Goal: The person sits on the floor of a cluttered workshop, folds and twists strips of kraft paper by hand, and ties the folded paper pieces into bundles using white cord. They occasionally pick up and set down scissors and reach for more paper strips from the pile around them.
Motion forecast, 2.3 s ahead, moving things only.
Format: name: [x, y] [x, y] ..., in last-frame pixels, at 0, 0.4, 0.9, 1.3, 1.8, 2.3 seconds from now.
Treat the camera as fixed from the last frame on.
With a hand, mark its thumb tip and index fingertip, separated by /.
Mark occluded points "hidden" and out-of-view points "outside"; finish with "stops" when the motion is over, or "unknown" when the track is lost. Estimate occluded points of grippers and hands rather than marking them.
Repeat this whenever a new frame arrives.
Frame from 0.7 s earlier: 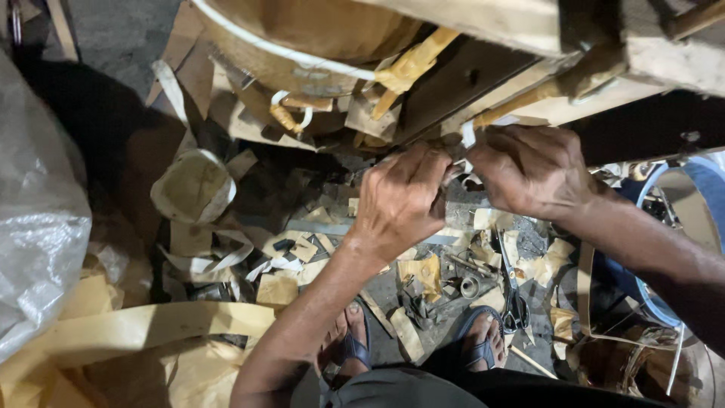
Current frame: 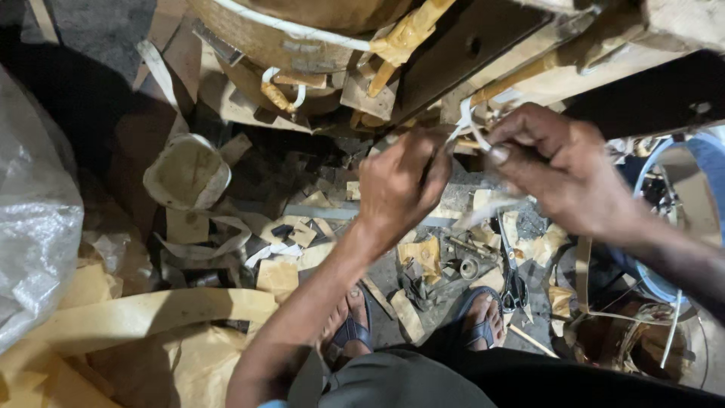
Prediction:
left hand: [445, 147]/[440, 154] [452, 165]/[447, 171] [451, 148]/[451, 143] [453, 157]/[450, 143] [450, 145]/[448, 133] [426, 143]/[426, 144]
right hand: [495, 148]/[487, 143] [472, 147]/[465, 134] [473, 138]/[486, 134] [462, 151]/[464, 138] [468, 143]/[468, 133] [512, 125]/[533, 131]

